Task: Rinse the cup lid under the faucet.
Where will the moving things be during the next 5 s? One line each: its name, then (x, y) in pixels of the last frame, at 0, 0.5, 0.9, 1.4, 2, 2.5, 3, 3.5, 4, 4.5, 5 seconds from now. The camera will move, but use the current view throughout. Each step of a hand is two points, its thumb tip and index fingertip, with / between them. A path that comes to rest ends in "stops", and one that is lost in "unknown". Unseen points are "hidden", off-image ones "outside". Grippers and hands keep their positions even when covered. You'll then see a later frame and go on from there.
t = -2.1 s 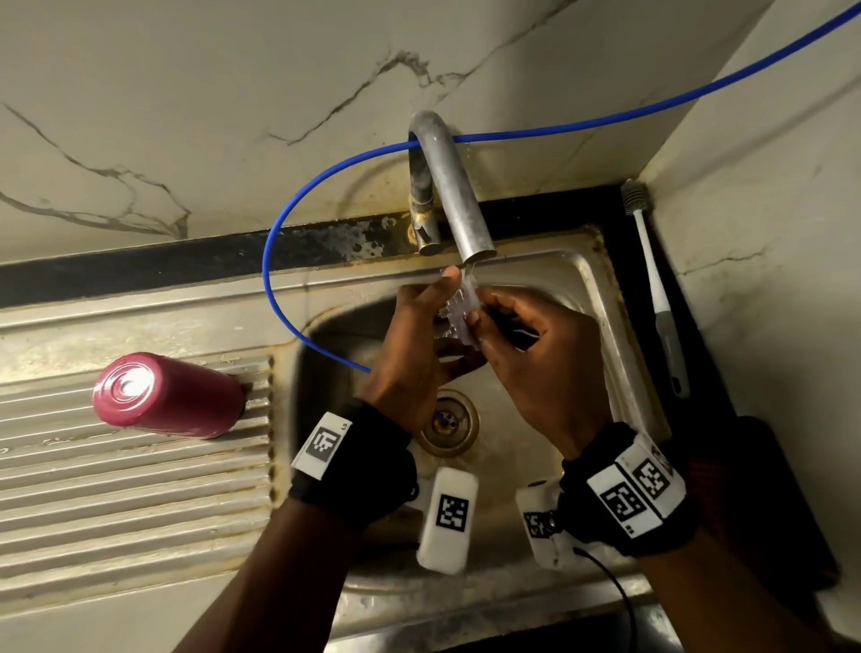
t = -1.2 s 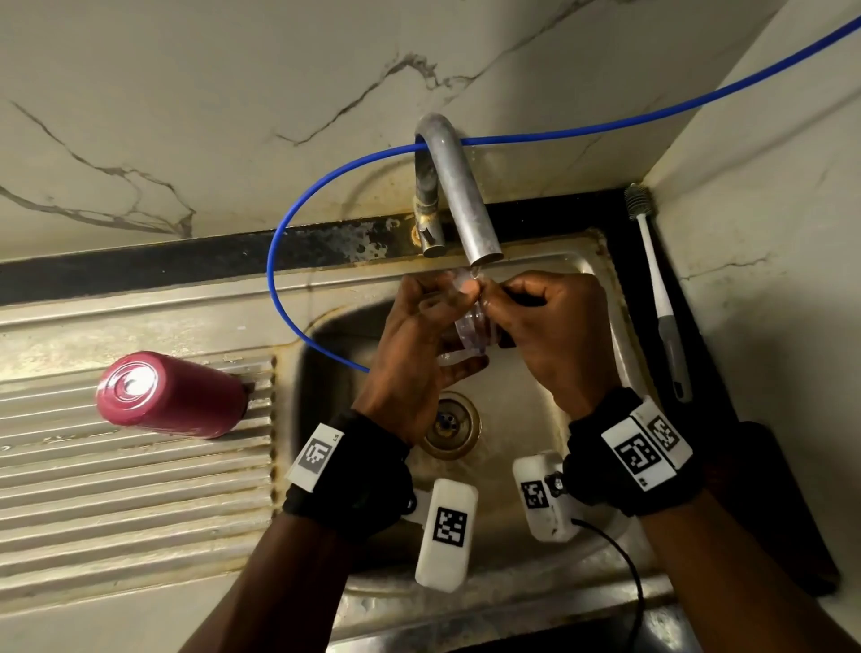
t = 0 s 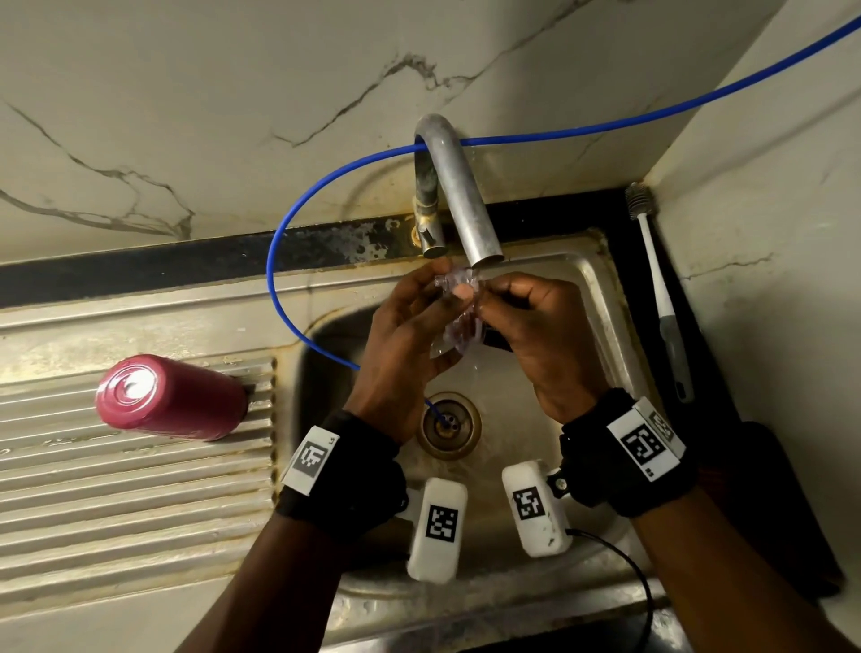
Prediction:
left hand: (463, 290)/(457, 266) (457, 295)/(457, 266) (474, 320)/(465, 276) (477, 334)/(459, 281) (457, 307)/(454, 274) (474, 326)/(458, 281) (469, 331)/(449, 281) (482, 319)/(459, 268) (491, 326)/(466, 278) (501, 349)/(475, 281) (505, 339)/(464, 270)
right hand: (469, 294)/(467, 297) (485, 276)/(468, 291) (490, 267)/(469, 296) (485, 280)/(478, 295) (470, 301)/(465, 304) (482, 289)/(471, 299) (471, 296)/(457, 294) (479, 292)/(465, 297) (481, 287)/(462, 291) (481, 283)/(469, 294) (474, 284)/(458, 292)

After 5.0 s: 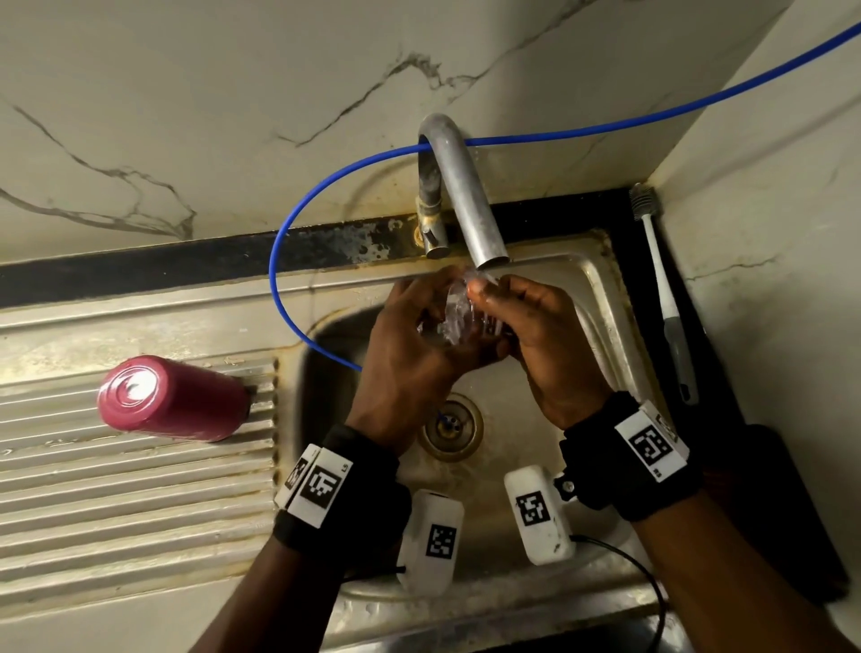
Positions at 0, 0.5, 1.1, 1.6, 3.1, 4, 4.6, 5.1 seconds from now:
clear plastic cup lid: (468, 315) (472, 316) (446, 304) (446, 330) (446, 308) (464, 311) (463, 306) (461, 319)
left hand: (510, 341)/(468, 271) (490, 364)/(469, 269) (401, 263)/(452, 278) (383, 261)/(446, 292) (395, 255)/(444, 273) (419, 262)/(468, 282) (415, 276)/(473, 283) (428, 277)/(471, 291)
right hand: (479, 285)/(462, 292) (504, 264)/(470, 282) (495, 290)/(486, 316) (480, 287)/(503, 327) (484, 310)/(477, 270) (515, 278)/(499, 258) (486, 324)/(499, 268) (454, 320)/(476, 278)

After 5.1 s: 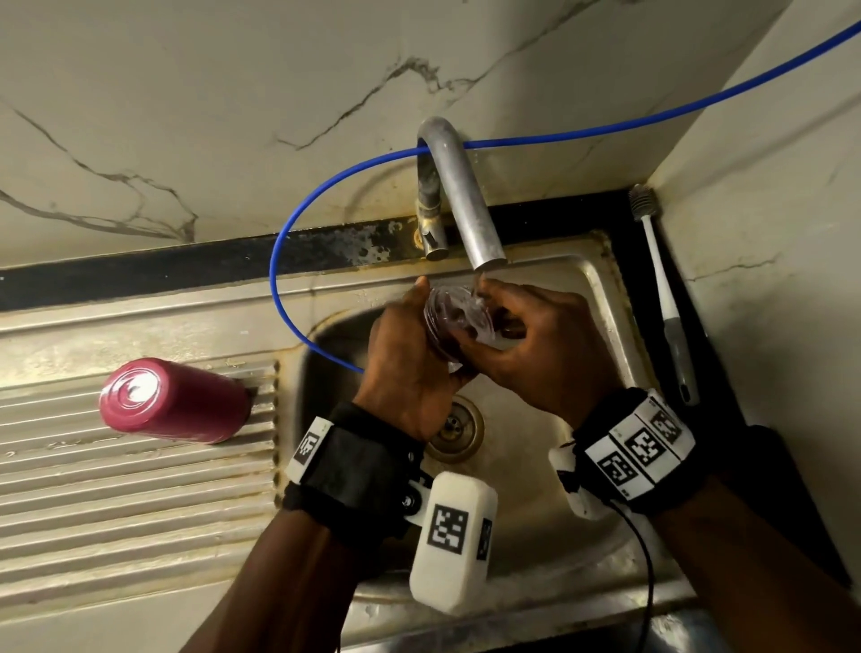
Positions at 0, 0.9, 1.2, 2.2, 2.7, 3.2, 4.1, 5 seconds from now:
clear plastic cup lid: (460, 320) (478, 320) (466, 319) (487, 315) (472, 313) (461, 318) (466, 380) (450, 411)
left hand: (427, 279)/(470, 293) (455, 267)/(492, 291) (446, 274)/(485, 292) (486, 330)/(499, 316) (456, 338)/(466, 303) (452, 340)/(440, 291) (440, 401)/(435, 369) (418, 426)/(421, 399)
right hand: (452, 321)/(474, 280) (461, 289)/(496, 286) (492, 273)/(490, 276) (521, 287)/(496, 302) (502, 314)/(489, 305) (493, 320)/(495, 291) (508, 383)/(509, 371) (487, 434)/(498, 379)

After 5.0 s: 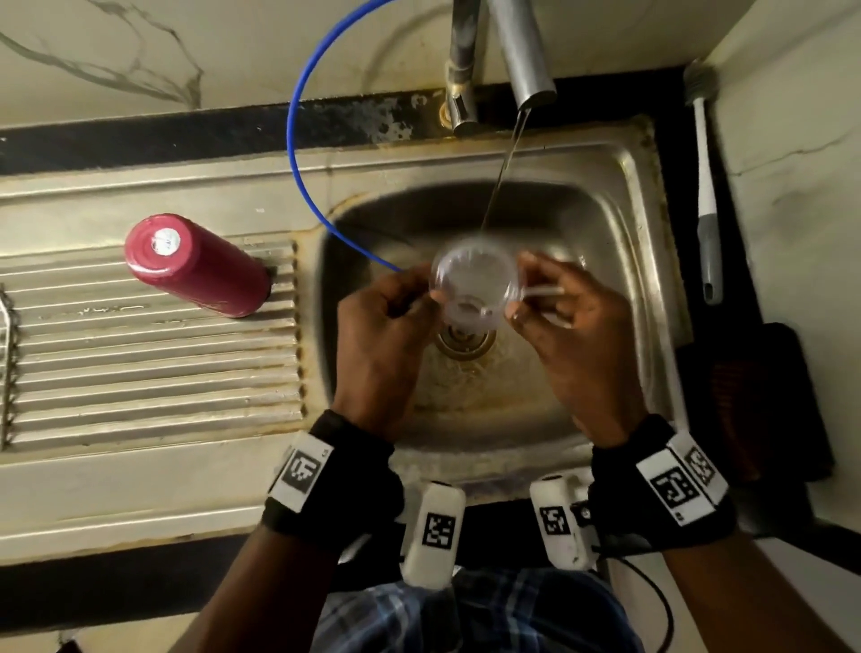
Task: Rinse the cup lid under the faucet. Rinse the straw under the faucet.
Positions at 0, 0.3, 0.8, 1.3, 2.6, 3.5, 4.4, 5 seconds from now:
clear plastic cup lid: (475, 283) (443, 323) (249, 377) stops
bent metal straw: (8, 364) (8, 364) (8, 364) (8, 364) (492, 207) stops
left hand: (442, 295)/(446, 269) (410, 325)/(415, 309) (215, 388)/(213, 368) (49, 417)/(52, 399) (358, 365)/(368, 358) (402, 349)/(414, 340) (416, 226)/(428, 213) (462, 89)/(452, 73)
right hand: (511, 306)/(528, 250) (465, 338)/(471, 293) (278, 384)/(270, 346) outside/(17, 362) (482, 220)/(489, 219) (488, 207)/(492, 202) (488, 206)/(493, 194) (488, 197)/(490, 193)

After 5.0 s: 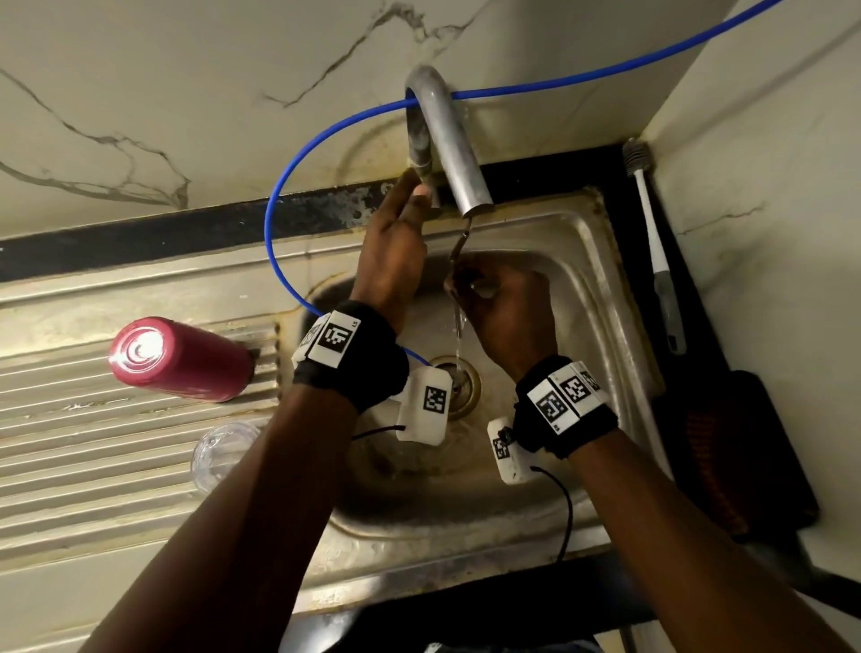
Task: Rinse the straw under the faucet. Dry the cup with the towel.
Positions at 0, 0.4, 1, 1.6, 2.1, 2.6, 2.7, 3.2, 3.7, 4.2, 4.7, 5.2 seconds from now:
bent metal straw: (455, 283) (453, 284) (489, 319) (65, 495) (36, 437) (22, 445) stops
red checkered towel: (730, 458) (730, 458) (730, 458) (730, 458) (730, 458) (730, 458) (730, 458) (730, 458) (760, 460) (751, 474) (800, 447) (605, 453)
left hand: (418, 190)/(411, 173) (412, 192)/(417, 178) (335, 324)/(356, 300) outside outside outside/(2, 475) (89, 472)/(106, 459) (585, 411)/(601, 414) (732, 439)/(722, 426) (771, 440)/(760, 439) (855, 465)/(837, 381) (607, 403)/(605, 356)
right hand: (453, 276)/(455, 271) (450, 282)/(454, 279) (482, 329)/(485, 325) (36, 491)/(65, 485) (26, 421)/(49, 415) (54, 491)/(65, 511) (188, 475)/(191, 495) (671, 432)/(667, 423) (742, 472)/(748, 450) (735, 486)/(742, 467) (858, 516)/(819, 496) (742, 434)/(604, 415)

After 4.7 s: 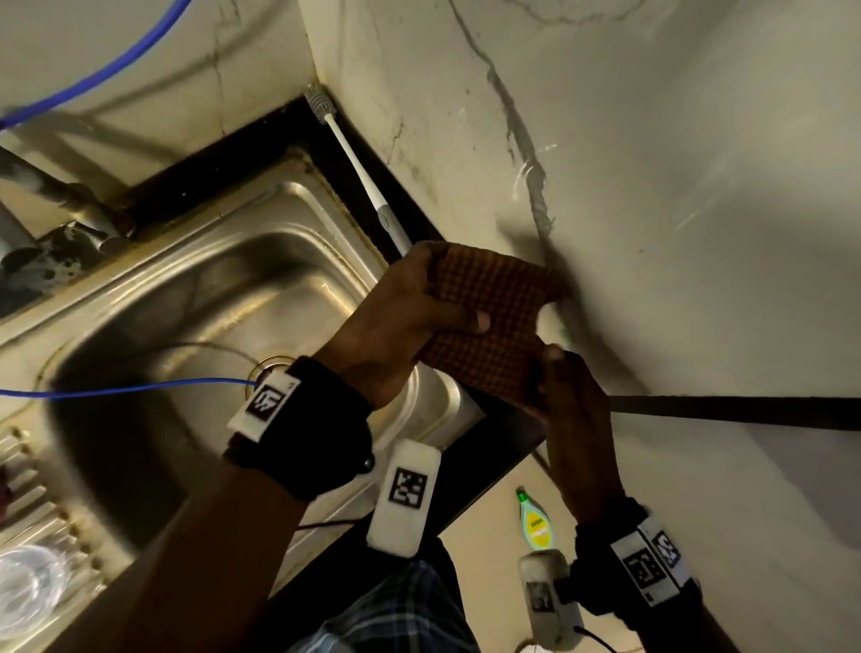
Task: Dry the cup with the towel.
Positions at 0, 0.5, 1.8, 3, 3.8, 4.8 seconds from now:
red checkered towel: (490, 323) (321, 411) (88, 563) (91, 579) (139, 564) outside
left hand: (484, 332)/(470, 264) (260, 382)/(261, 334) outside outside outside unknown
right hand: (537, 359)/(517, 355) (369, 355)/(325, 374) (38, 613)/(42, 555) (34, 624)/(58, 540) (96, 608)/(114, 537) unknown

